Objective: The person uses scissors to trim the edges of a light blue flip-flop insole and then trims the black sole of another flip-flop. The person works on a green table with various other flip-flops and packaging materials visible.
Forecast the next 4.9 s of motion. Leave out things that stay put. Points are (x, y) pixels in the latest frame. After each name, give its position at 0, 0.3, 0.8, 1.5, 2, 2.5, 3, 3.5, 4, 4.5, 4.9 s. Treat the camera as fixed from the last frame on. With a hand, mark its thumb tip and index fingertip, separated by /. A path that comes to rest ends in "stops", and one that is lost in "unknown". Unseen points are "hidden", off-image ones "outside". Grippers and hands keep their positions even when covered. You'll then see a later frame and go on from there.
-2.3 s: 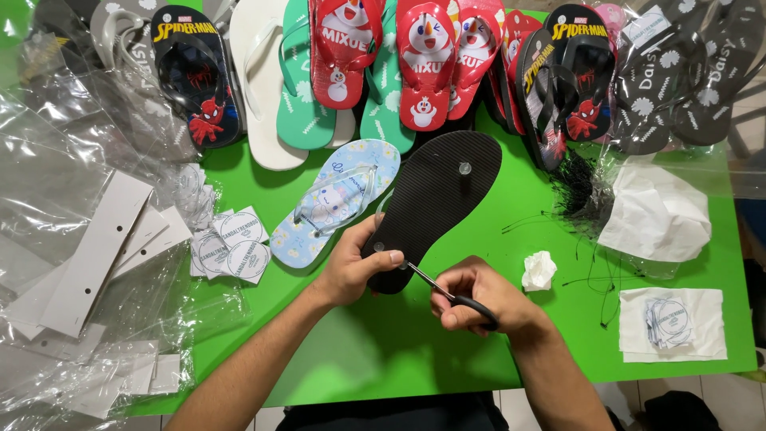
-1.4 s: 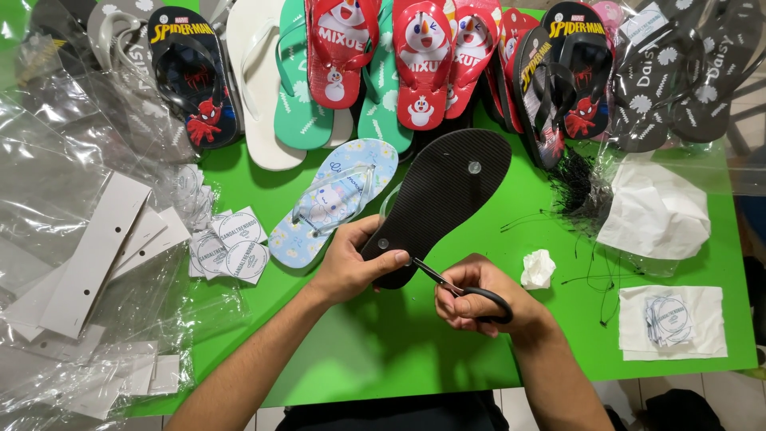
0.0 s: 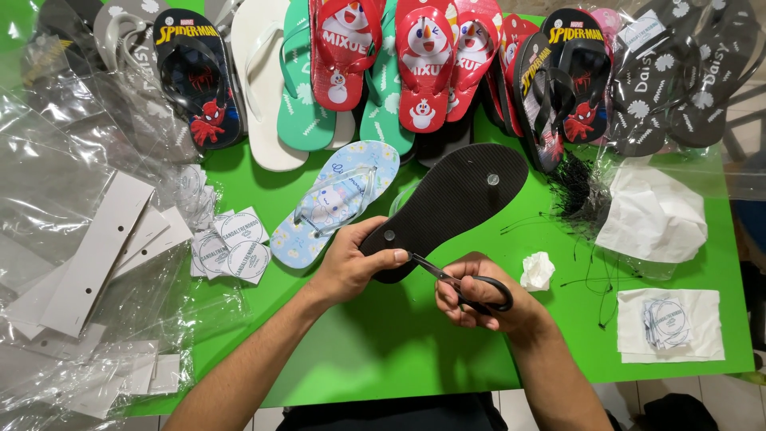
black-handled scissors: (458, 285) (458, 285) (461, 301) (454, 287) (452, 293) (453, 300) (457, 297) (460, 297) (457, 290) (447, 285) (448, 290)
left hand: (406, 257)/(404, 245) (406, 256)/(406, 245) (394, 247)/(396, 236) (403, 250)/(403, 239) stops
right hand: (459, 279)/(451, 303) (462, 279)/(453, 305) (456, 332)/(459, 323) (460, 284)/(451, 306) (437, 312)/(446, 312) (447, 328)/(442, 317) (456, 300)/(450, 316) (464, 290)/(456, 317) (465, 271)/(449, 304) (456, 270)/(440, 300) (447, 296)/(445, 308)

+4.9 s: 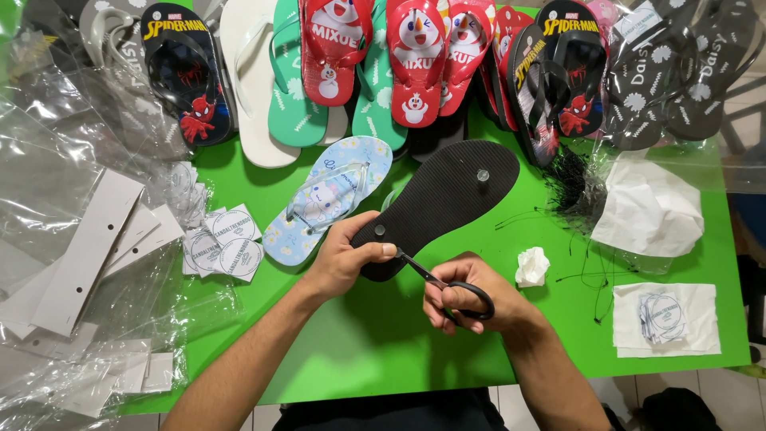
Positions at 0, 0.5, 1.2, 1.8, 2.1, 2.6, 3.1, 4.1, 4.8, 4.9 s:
flip-flop with black ribbed sole: (436, 205) (423, 191) (427, 190) (422, 177) (418, 175) (439, 201) (437, 199) (426, 184) (437, 199) (437, 201)
black-handled scissors: (443, 286) (441, 303) (436, 308) (448, 308) (455, 312) (455, 295) (443, 294) (424, 298) (439, 302) (438, 303)
light blue cartoon flip-flop: (328, 199) (313, 188) stops
left hand: (394, 247)/(393, 240) (385, 239)/(378, 237) (390, 239)/(401, 225) (413, 266)/(396, 229) (411, 259)/(393, 227) (401, 248)/(400, 236) (400, 249)/(399, 235) (394, 243)/(388, 236) (407, 254)/(405, 238) (403, 254)/(399, 237)
right hand: (441, 292)/(440, 304) (417, 324)/(433, 315) (426, 333)/(426, 324) (448, 317)/(443, 327) (455, 325)/(452, 331) (460, 295)/(444, 313) (445, 284)/(434, 309) (417, 302)/(413, 308) (434, 311)/(436, 319) (427, 311)/(426, 320)

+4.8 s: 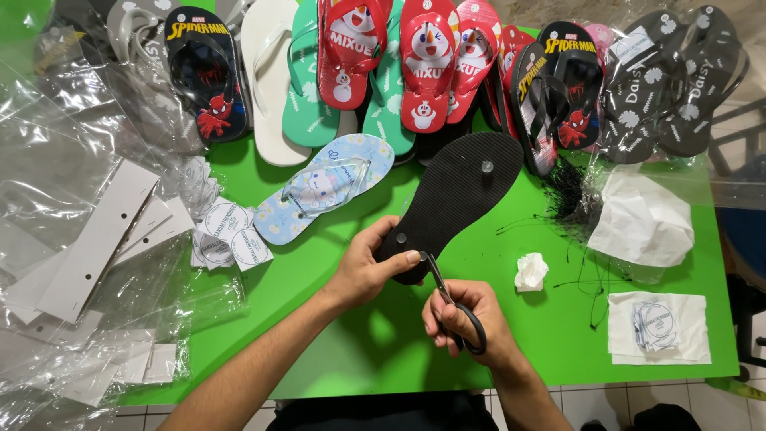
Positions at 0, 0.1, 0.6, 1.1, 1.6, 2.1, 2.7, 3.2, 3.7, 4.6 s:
flip-flop with black ribbed sole: (449, 204) (449, 206) (441, 204) (442, 205) (450, 214) (451, 216) (456, 222) (455, 222) (452, 217) (457, 221)
right hand: (445, 310)/(444, 320) (438, 309)/(434, 321) (438, 298)/(437, 315) (453, 294)/(439, 313) (439, 319)/(445, 322) (449, 306)/(447, 322) (457, 314)/(453, 325) (454, 325)/(459, 331) (452, 308)/(444, 323) (446, 329)/(445, 329)

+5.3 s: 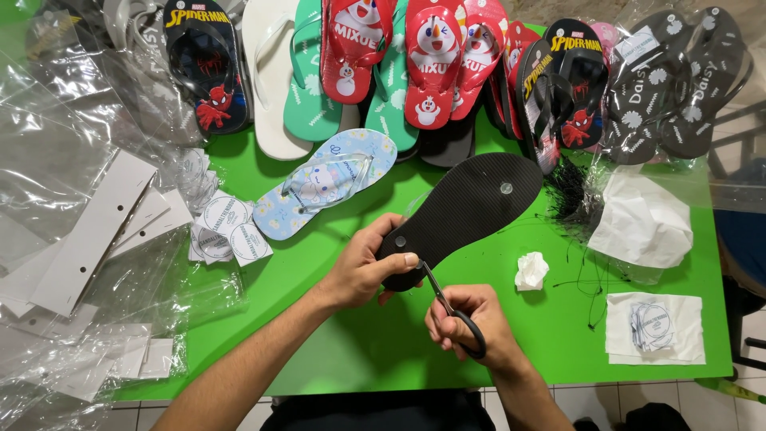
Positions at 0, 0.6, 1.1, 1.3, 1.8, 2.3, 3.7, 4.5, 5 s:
flip-flop with black ribbed sole: (458, 217) (468, 226) (469, 226) (470, 226) (460, 214) (470, 237) (429, 292) (412, 321) (400, 318)
black-handled scissors: (451, 311) (451, 325) (447, 313) (442, 316) (470, 313) (560, 239) (498, 235) (468, 244) (465, 248)
left hand: (416, 259)/(413, 242) (415, 266)/(415, 252) (418, 266)/(417, 254) (416, 266)/(417, 254) (418, 262)/(417, 239) (422, 282)/(418, 259) (411, 240)/(417, 258) (421, 242)/(425, 262) (426, 250)/(424, 261)
right hand: (442, 326)/(443, 328) (417, 340)/(447, 336) (423, 326)/(452, 315) (416, 333)/(445, 322) (440, 328)/(455, 316) (522, 233)/(547, 238) (469, 236)/(482, 233) (443, 246)/(450, 244) (435, 255)/(447, 248)

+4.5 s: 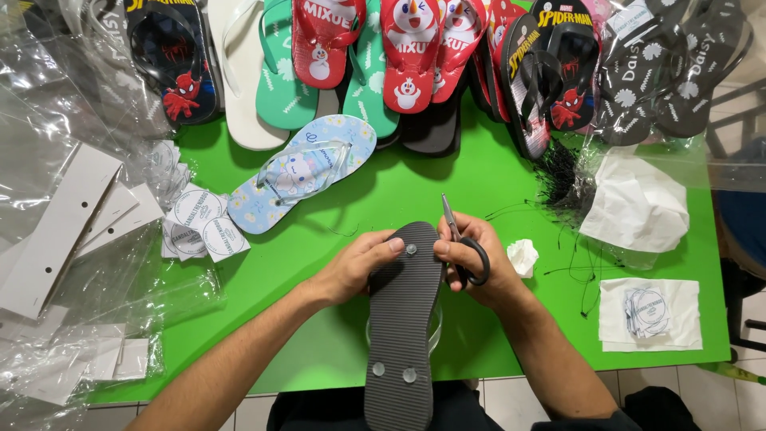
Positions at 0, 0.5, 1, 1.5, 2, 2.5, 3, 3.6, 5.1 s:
flip-flop with black ribbed sole: (402, 321) (389, 319) (404, 288) (409, 278) (411, 275) (414, 271) (416, 270) (413, 276) (411, 277)
black-handled scissors: (458, 241) (455, 245) (475, 259) (453, 270) (451, 269) (451, 267) (448, 267) (449, 270) (445, 279)
left hand: (409, 240)/(414, 261) (414, 249)/(412, 260) (403, 230)/(397, 237) (400, 233)/(392, 242) (400, 232)/(393, 243) (400, 233)/(393, 242) (403, 232)/(394, 243) (401, 233)/(392, 244) (396, 231)/(389, 243)
right hand: (432, 243)/(440, 241) (424, 253)/(437, 245) (461, 270)/(460, 279) (438, 278)/(434, 292) (436, 274)/(429, 292) (435, 271)/(426, 291) (438, 265)/(421, 287) (430, 271)/(432, 291) (421, 303)/(419, 291)

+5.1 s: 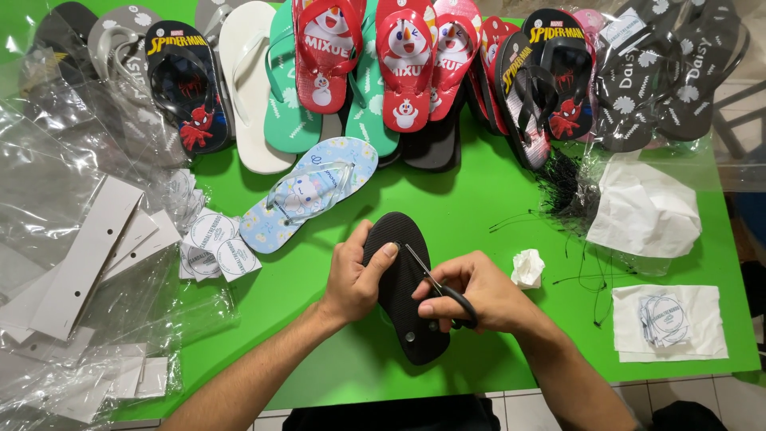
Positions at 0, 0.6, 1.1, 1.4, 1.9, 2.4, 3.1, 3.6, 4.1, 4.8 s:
flip-flop with black ribbed sole: (406, 287) (409, 284) (407, 277) (406, 276) (409, 283) (408, 286) (408, 288) (407, 290) (405, 292) (390, 304)
right hand: (416, 313)/(415, 301) (421, 289)/(425, 304) (415, 287)/(418, 302) (422, 285)/(420, 300) (420, 292)/(424, 304) (430, 292)/(428, 304) (423, 304)/(428, 306) (435, 293)/(432, 303) (426, 308)/(432, 304) (414, 309)/(441, 293)

